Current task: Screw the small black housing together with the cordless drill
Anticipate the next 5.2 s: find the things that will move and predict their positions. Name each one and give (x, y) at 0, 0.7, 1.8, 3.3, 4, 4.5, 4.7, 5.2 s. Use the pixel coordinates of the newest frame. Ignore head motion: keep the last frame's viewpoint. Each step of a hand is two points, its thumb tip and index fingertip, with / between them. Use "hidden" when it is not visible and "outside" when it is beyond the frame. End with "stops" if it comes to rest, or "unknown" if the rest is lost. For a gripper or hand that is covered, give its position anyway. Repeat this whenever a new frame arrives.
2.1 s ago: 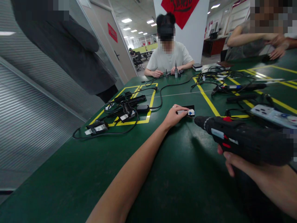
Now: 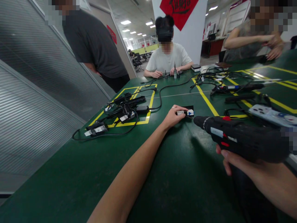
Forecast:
black cordless drill: (246, 141) (247, 141) (247, 141) (247, 141) (247, 143) (231, 149) (225, 152) (197, 159)
right hand: (223, 152)/(229, 168) (222, 150)/(231, 170) (223, 149)/(219, 154) (224, 148)/(228, 167) (221, 145)/(221, 131) unknown

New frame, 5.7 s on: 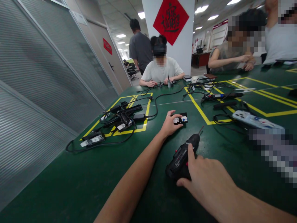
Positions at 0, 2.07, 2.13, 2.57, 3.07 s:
tiny black and blue part: hidden (107, 155) (105, 158) (95, 162) (100, 161)
left hand: (182, 126)/(183, 117) (106, 156)/(111, 147) (103, 157)/(107, 149) (99, 159)/(104, 152) (173, 125)/(176, 118)
right hand: (180, 174)/(189, 143) (182, 120)/(184, 115) (182, 120)/(183, 115) (182, 119)/(183, 113) (182, 120)/(182, 115)

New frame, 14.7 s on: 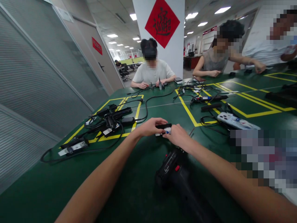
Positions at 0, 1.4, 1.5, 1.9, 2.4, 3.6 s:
black cordless drill: (175, 170) (179, 168) (189, 163) (219, 131) (224, 151) (221, 155)
right hand: (167, 133)/(169, 130) (188, 186)/(188, 148) (200, 180)/(202, 145) (206, 141)/(204, 142) (207, 156)/(202, 153) (211, 167)/(211, 177)

